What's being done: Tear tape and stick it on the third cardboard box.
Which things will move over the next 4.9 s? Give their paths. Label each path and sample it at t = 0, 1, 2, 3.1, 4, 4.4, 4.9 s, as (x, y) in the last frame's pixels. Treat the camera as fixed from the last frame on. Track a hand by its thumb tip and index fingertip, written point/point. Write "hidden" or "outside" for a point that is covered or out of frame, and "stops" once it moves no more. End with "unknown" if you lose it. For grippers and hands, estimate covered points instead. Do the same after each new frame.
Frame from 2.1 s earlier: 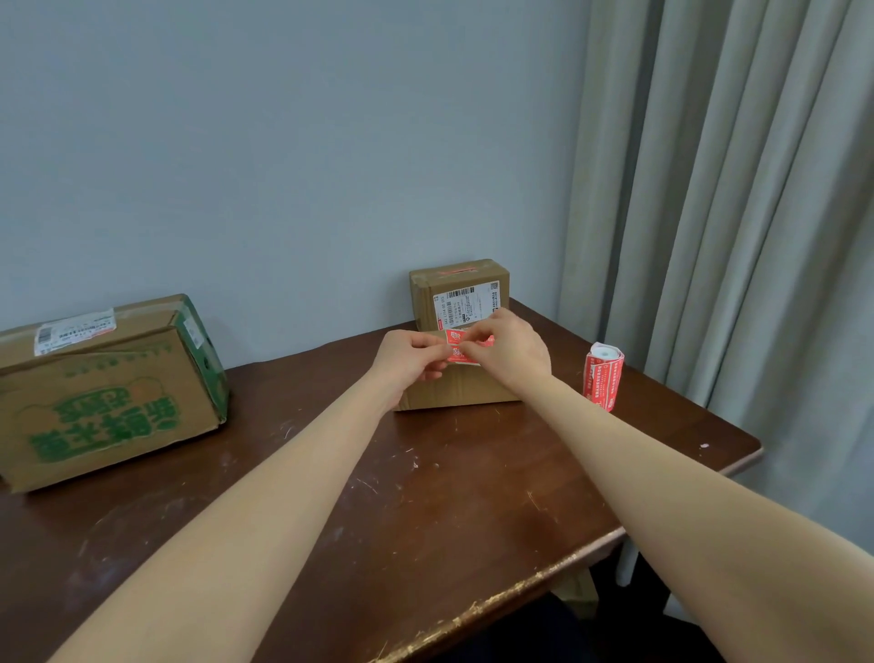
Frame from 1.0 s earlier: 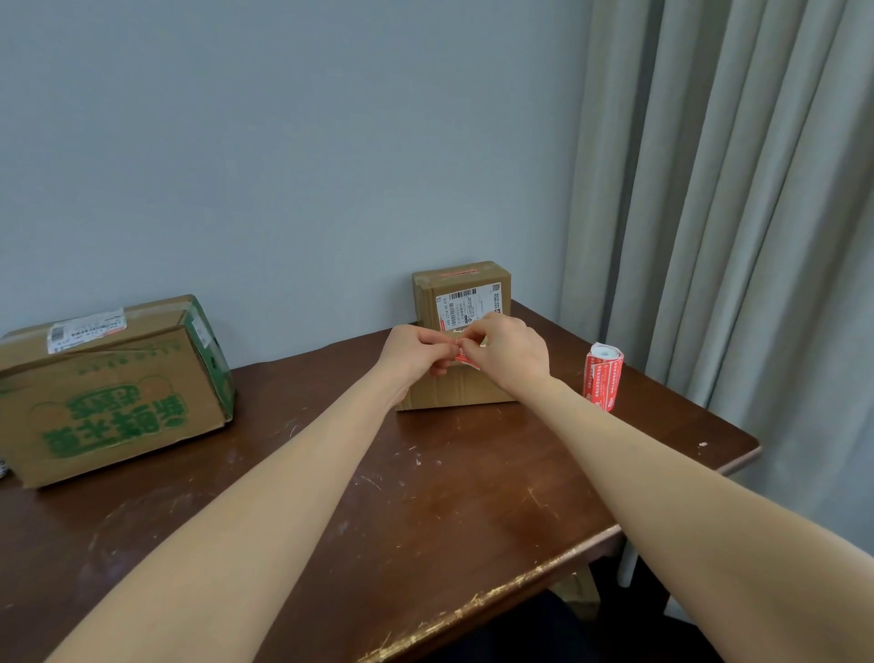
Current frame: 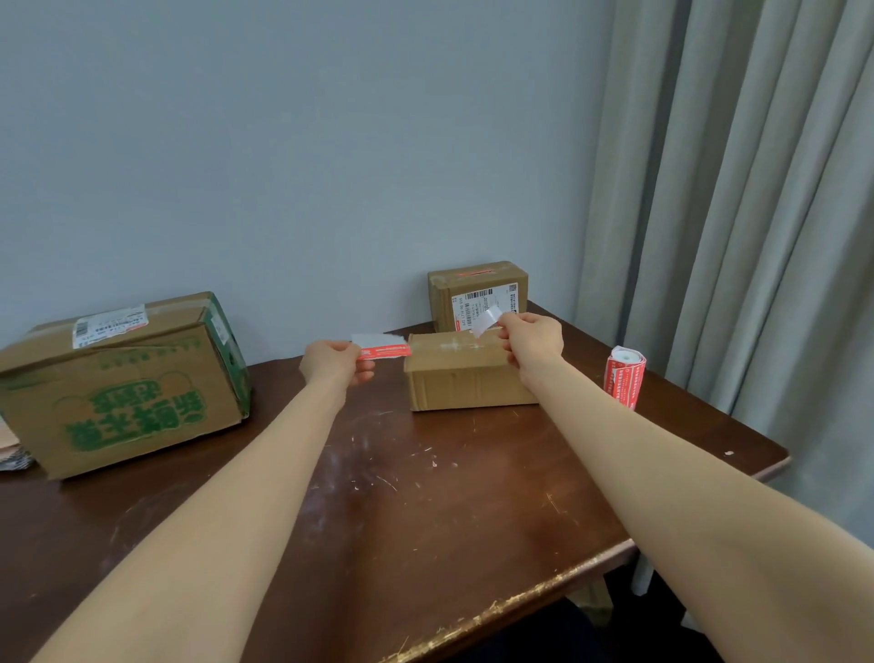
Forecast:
red tape sticker: (486, 320) (466, 336) (483, 312) (477, 317) (474, 338) stops
red tape sticker: (384, 351) hidden hidden (328, 403) stops
white backing paper: (377, 340) (319, 401) stops
left hand: (351, 352)/(348, 347) (420, 327)/(421, 334) (475, 307)/(469, 312) (459, 310)/(443, 318) (456, 331)/(439, 342) (459, 333)/(438, 343) (450, 342)/(436, 345)
right hand: (505, 322)/(498, 325) (483, 312)/(473, 317) (494, 301)/(498, 300) (498, 310)/(506, 324) (493, 330)/(504, 328) stops

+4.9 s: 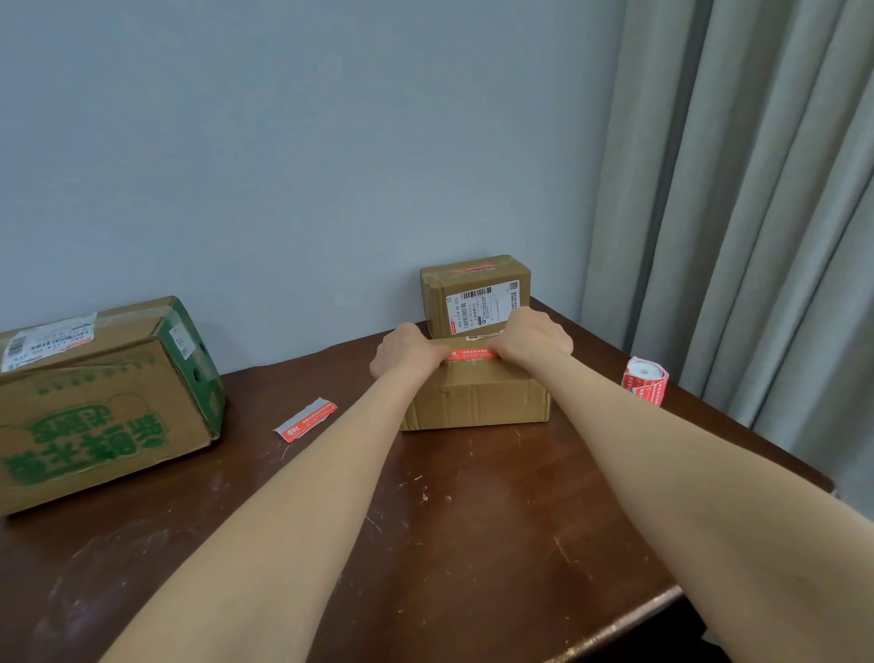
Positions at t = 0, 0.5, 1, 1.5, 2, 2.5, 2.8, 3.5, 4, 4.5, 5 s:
left hand: (444, 351)/(429, 353) (447, 352)/(426, 355) (446, 349)/(456, 337) (453, 357)/(449, 343) (461, 367)/(461, 344) (467, 375)/(448, 351) (481, 384)/(471, 349) (474, 376)/(442, 348) (477, 372)/(447, 346) (468, 371)/(442, 347) (464, 376)/(445, 352)
right hand: (495, 339)/(508, 337) (497, 343)/(509, 337) (507, 338)/(490, 328) (520, 351)/(498, 343) (518, 351)/(493, 346) (523, 359)/(504, 355) (495, 361)/(470, 349) (515, 352)/(498, 346) (506, 352)/(491, 344) (518, 355)/(501, 345) (519, 353)/(500, 349)

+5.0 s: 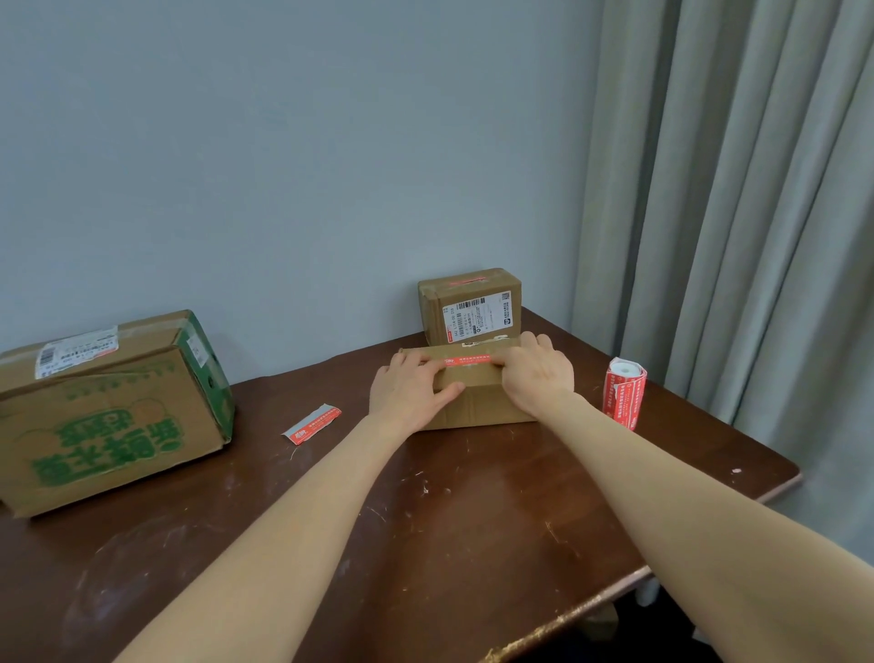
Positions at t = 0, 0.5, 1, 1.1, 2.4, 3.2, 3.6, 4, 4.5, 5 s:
small brown cardboard box: (471, 387) (471, 387) (471, 387) (471, 387) (471, 387) (465, 380) (452, 334) (455, 377) (458, 389) (458, 394)
left hand: (460, 379)/(443, 357) (459, 373)/(437, 359) (464, 368)/(445, 353) (461, 369)/(440, 352) (440, 349)/(421, 347) (397, 341)/(389, 362) (377, 308)/(383, 321) (396, 338)/(405, 349) (408, 339)/(395, 360) (423, 373)/(387, 366)
right hand: (511, 356)/(493, 354) (506, 352)/(501, 351) (504, 352)/(488, 350) (503, 349)/(490, 347) (507, 347)/(511, 328) (500, 350)/(529, 354) (507, 341)/(503, 329) (519, 328)/(519, 350) (520, 367)/(511, 370) (504, 365)/(524, 362)

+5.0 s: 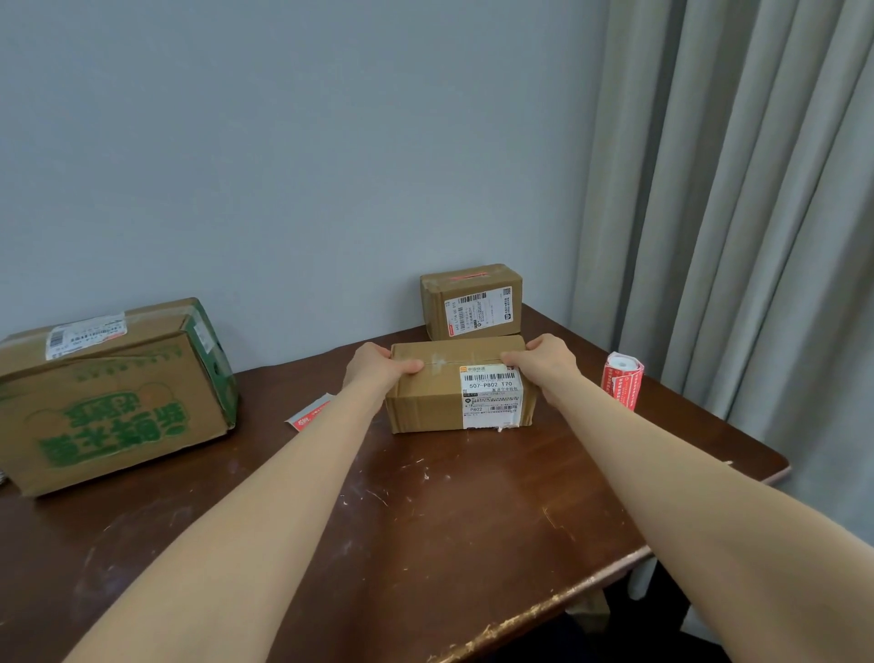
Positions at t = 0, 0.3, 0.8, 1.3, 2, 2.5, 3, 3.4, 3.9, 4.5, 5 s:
red tape sticker: (310, 417) (310, 417) (310, 417) (310, 417) (342, 407) (354, 404) (444, 374) (483, 361) (479, 364) (483, 375) (455, 376)
white backing paper: (309, 409) (309, 409) (309, 409) (309, 409) (338, 400) (347, 392) (452, 343) (483, 342) (476, 344) (475, 345) (473, 384)
left hand: (425, 363)/(389, 356) (414, 361)/(387, 355) (407, 347)/(387, 343) (410, 325)/(424, 342) (334, 414)/(322, 413) (347, 414)/(335, 403) (462, 370)/(452, 346) (458, 344)/(460, 350) (455, 346)/(454, 346) (463, 348)/(461, 345) (447, 329)/(446, 325)
right hand: (504, 357)/(524, 354) (511, 354)/(522, 348) (525, 354)/(522, 351) (512, 326)/(512, 320) (447, 372)/(432, 348) (456, 379)/(439, 346) (452, 342)/(456, 345) (499, 345)/(498, 351) (491, 349)/(504, 343) (470, 341)/(475, 355) (469, 355)/(476, 360)

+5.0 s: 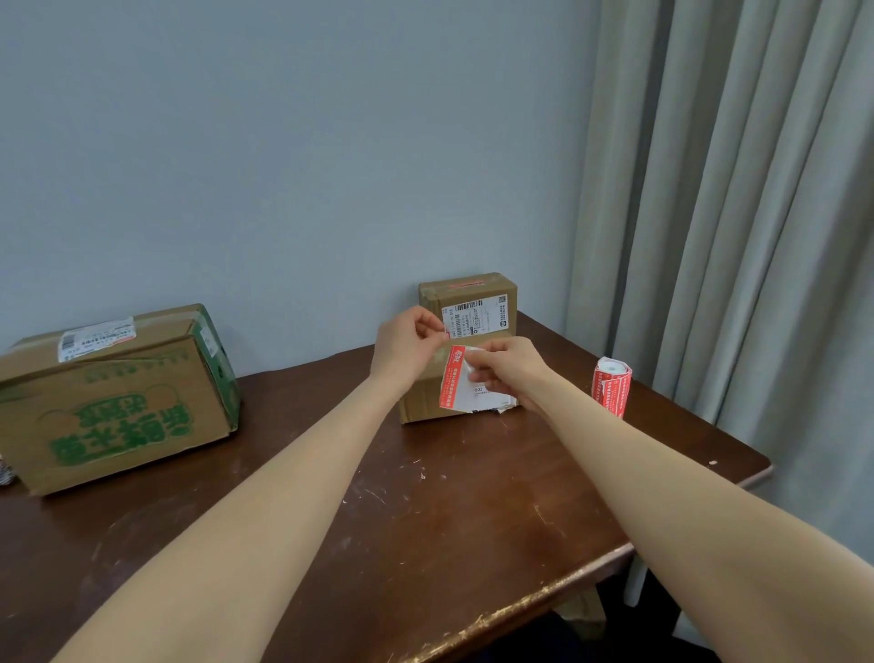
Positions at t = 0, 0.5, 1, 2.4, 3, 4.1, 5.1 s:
red tape sticker: (451, 377) (451, 364) (454, 364) (418, 339) (448, 331) (475, 338) (478, 324)
white backing paper: (468, 387) (457, 373) (456, 371) (496, 354) (452, 423) (464, 452) (464, 452)
left hand: (444, 334)/(442, 330) (470, 336)/(467, 340) (464, 333)/(469, 342) (386, 333)/(393, 334) (423, 327)/(426, 328) (455, 340)/(463, 342) (461, 341)/(458, 342)
right hand: (465, 359)/(471, 363) (466, 349)/(463, 344) (466, 351)/(464, 345) (510, 362)/(511, 348) (483, 419)/(457, 422) (479, 342)/(482, 346) (486, 324)/(488, 331)

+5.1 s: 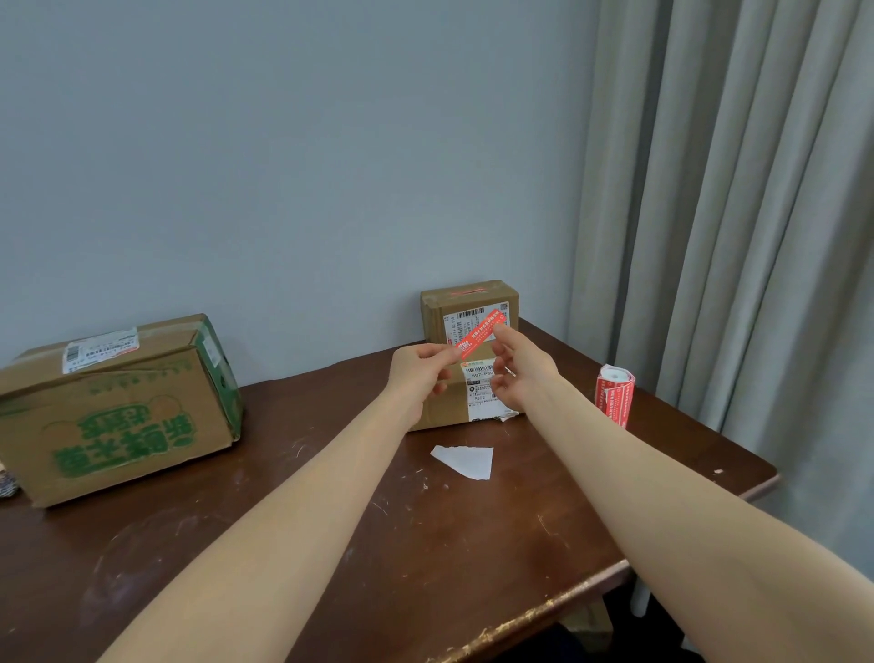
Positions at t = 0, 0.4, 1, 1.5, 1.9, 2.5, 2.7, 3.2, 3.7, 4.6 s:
red tape sticker: (479, 334) (465, 321) (453, 327) (437, 344) (433, 358) (433, 362) stops
left hand: (462, 349)/(459, 351) (437, 322)/(440, 325) (427, 324)/(428, 328) (416, 341)/(409, 353) (414, 351)/(399, 363) (418, 358)/(398, 368) (416, 361)/(398, 369) (417, 363)/(399, 371) (421, 364)/(398, 371) (414, 365)/(406, 342)
right hand: (487, 333)/(489, 339) (491, 327)/(499, 346) (477, 317)/(488, 327) (456, 335)/(468, 347) (456, 348)/(470, 352) (456, 350)/(470, 351) (457, 350)/(469, 353) (461, 354)/(469, 353) (460, 360)/(472, 354) (481, 356)/(488, 339)

